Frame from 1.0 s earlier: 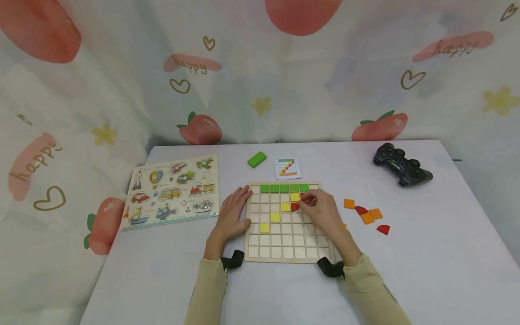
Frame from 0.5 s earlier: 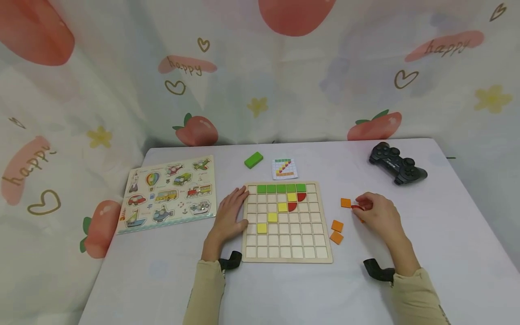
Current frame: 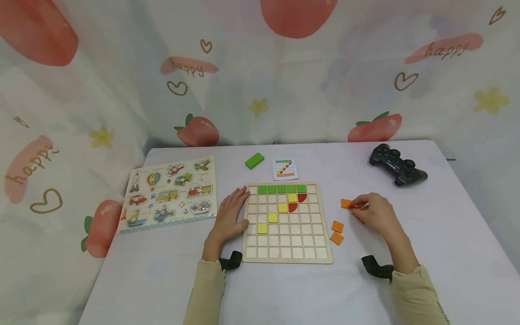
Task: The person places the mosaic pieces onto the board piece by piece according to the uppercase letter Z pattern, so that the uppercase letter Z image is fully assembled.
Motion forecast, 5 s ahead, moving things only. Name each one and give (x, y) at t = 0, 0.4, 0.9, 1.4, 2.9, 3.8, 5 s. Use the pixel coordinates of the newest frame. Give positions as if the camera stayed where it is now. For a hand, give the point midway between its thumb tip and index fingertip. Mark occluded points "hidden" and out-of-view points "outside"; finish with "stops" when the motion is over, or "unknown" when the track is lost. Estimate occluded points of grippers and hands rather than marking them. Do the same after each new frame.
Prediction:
red quarter-circle mosaic piece: (356, 206) (307, 205) (285, 216) (282, 218) hidden (282, 217) (282, 217)
red quarter-circle mosaic piece: (380, 228) (380, 228) (380, 228) (380, 228) (380, 228) (380, 228) (356, 215)
right hand: (358, 208) (314, 204) (294, 213) (293, 212) (283, 216) (306, 209) (365, 215)

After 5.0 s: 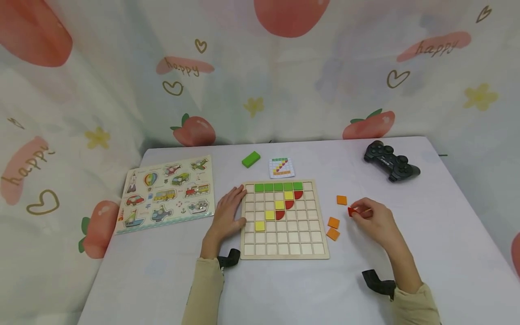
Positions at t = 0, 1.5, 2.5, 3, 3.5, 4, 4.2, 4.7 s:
red quarter-circle mosaic piece: (352, 211) (270, 225) stops
orange square mosaic piece: (341, 200) (341, 200) (318, 204) (325, 208) (292, 216) (261, 235) stops
right hand: (360, 211) (299, 205) (322, 200) (332, 206) (300, 216) (271, 239) (270, 238) (292, 223)

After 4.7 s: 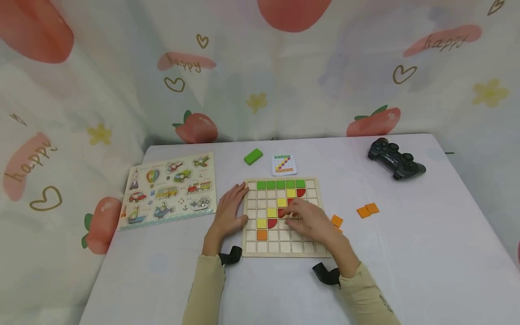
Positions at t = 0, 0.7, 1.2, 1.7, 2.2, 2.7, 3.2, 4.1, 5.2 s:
orange square mosaic piece: (336, 221) (343, 216) (297, 222) (275, 235) stops
orange square mosaic piece: (336, 232) (336, 232) (336, 232) (336, 232) (336, 232) (336, 229) (291, 233) (284, 235) (284, 234)
orange square mosaic piece: (363, 212) (363, 212) (363, 212) (363, 212) (363, 212) (363, 212) (363, 212) (363, 212) (315, 227)
right hand: (294, 221) (349, 217) (304, 224) (282, 239) (300, 228) (345, 231) (301, 234) (296, 234) (320, 227)

